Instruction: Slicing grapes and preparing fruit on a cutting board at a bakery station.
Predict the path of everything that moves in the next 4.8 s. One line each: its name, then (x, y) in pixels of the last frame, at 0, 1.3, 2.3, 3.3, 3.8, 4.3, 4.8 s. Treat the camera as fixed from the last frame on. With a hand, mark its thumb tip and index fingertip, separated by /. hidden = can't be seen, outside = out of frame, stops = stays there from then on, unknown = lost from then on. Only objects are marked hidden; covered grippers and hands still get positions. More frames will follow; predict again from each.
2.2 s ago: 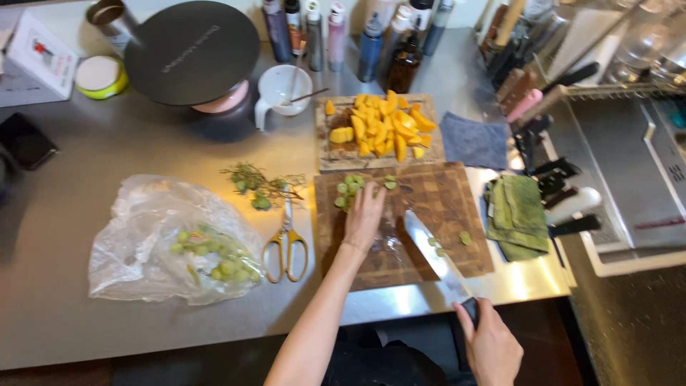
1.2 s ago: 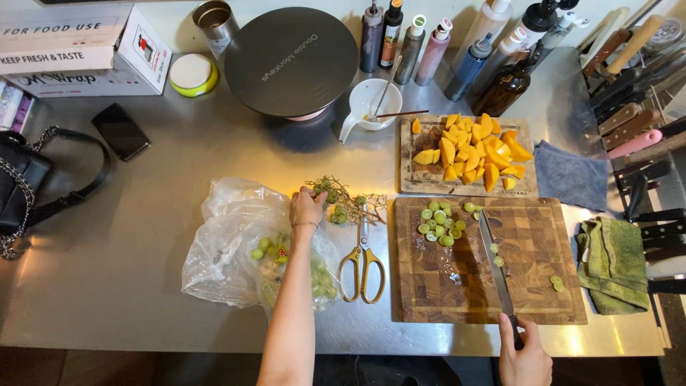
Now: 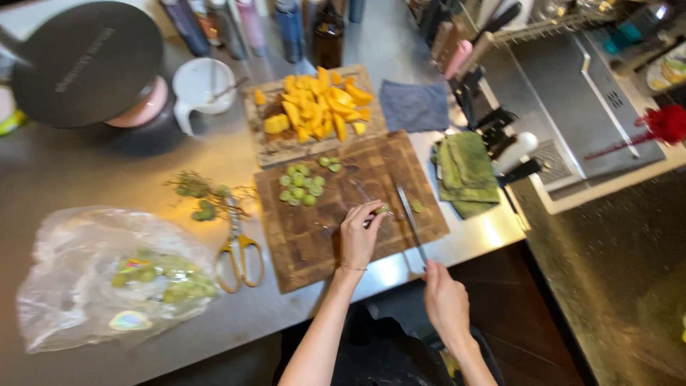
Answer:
kitchen knife with black handle: (416, 236) (407, 246) (397, 247) (390, 213) (394, 218) (401, 226) (414, 231)
grape stem with a few grapes: (210, 195) (210, 195) (210, 195) (234, 192) (228, 184) (193, 183) (182, 195)
green grape: (382, 210) (374, 208) (350, 200) hidden hidden hidden hidden
left hand: (382, 214)/(380, 204) (374, 215)/(373, 204) (358, 206)/(352, 191) (217, 194)/(213, 178) (219, 181)/(215, 169) (174, 198)/(151, 181) (258, 210)/(254, 187)
right hand: (432, 265)/(422, 280) (428, 278)/(433, 293) (413, 274)/(438, 272) (398, 252)/(413, 254) (400, 257)/(412, 260) (409, 260)/(420, 266) (430, 263)/(429, 271)

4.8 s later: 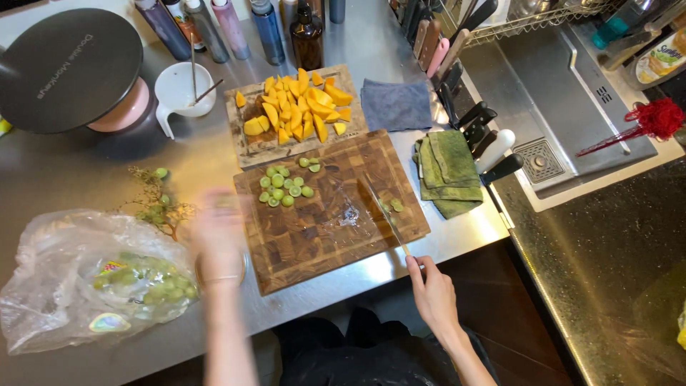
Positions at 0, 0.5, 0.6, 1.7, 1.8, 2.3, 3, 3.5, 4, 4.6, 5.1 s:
kitchen knife with black handle: (394, 229) (390, 233) (389, 233) (385, 244) (384, 243) (388, 235) (401, 216) (397, 221) (397, 221) (393, 232) (380, 215)
grape stem with a few grapes: (159, 204) (159, 204) (159, 204) (159, 204) (159, 204) (159, 204) (159, 204) (202, 201) (166, 190) stops
green grape: (223, 200) (364, 206) (364, 205) (357, 205) (357, 204) (320, 188) hidden hidden hidden hidden hidden
green grape: (162, 173) (162, 173) (162, 173) (162, 173) (162, 173) (162, 173) (162, 173) (183, 160) (275, 171) (370, 205) (370, 207)
left hand: (236, 211)/(231, 189) (363, 214)/(363, 200) (360, 216)/(363, 200) (354, 215)/(353, 203) (354, 215)/(353, 203) (326, 192)/(321, 182) (217, 151)/(208, 137) (192, 162)/(185, 159) (287, 184)/(273, 168) (369, 211)/(372, 198) (367, 211)/(369, 201)
right hand: (410, 260)/(411, 269) (410, 263)/(407, 280) (408, 266)/(408, 281) (405, 275)/(411, 287) (404, 273)/(411, 286) (404, 264)/(426, 270) (411, 253)/(425, 257) (397, 256)/(412, 261) (408, 258)/(402, 271) (413, 264)/(408, 283) (396, 240)/(397, 257)

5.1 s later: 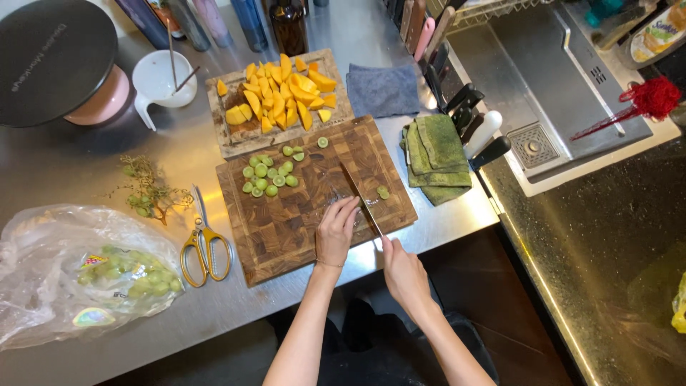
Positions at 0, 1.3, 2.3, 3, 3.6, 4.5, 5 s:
kitchen knife with black handle: (369, 212) (375, 233) (384, 197) (388, 208) (381, 233) stops
grape stem with a few grapes: (149, 190) (149, 190) (149, 190) (162, 174) (152, 169) stops
green grape: (357, 205) (338, 184) hidden hidden hidden hidden hidden
green grape: hidden hidden hidden (167, 190) (348, 207) (353, 205) (347, 200)
left hand: (356, 208)/(358, 199) (344, 191)/(340, 175) (173, 209)/(178, 203) (163, 188)/(169, 191) (351, 213)/(349, 200) (354, 213)/(355, 199) (347, 208)/(343, 194)
right hand: (384, 238)/(387, 255) (391, 262)/(417, 260) (391, 231)/(401, 242) (393, 247)/(404, 253) (401, 264)/(394, 288) (396, 269)/(400, 285) (399, 270)/(402, 285)

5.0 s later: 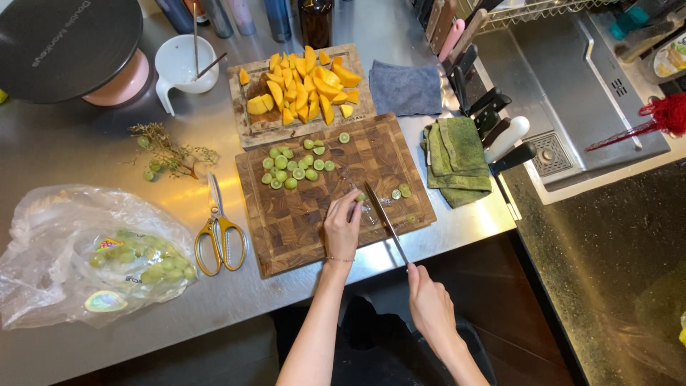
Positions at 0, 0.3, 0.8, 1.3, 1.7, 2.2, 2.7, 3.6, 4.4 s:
kitchen knife with black handle: (392, 234) (392, 243) (384, 235) (386, 242) (372, 235) (429, 218) (410, 190) (405, 212) (405, 227)
green grape: (361, 197) (360, 197) (356, 195) (359, 197) (327, 185) hidden hidden hidden hidden
green grape: hidden hidden hidden hidden hidden hidden (122, 252) (260, 208) (388, 198)
left hand: (361, 205)/(358, 191) (357, 206)/(357, 194) (356, 208)/(358, 195) (351, 201)/(348, 191) (332, 189)/(328, 180) (295, 176)/(287, 182) (117, 253)/(125, 252) (255, 215)/(261, 198) (386, 206)/(389, 193)
right hand: (411, 268)/(412, 283) (414, 280)/(418, 299) (404, 270)/(407, 285) (408, 282)/(414, 297) (388, 268)/(413, 268) (431, 254)/(438, 261) (419, 232)/(421, 244) (419, 249)/(411, 266) (424, 264)/(425, 283)

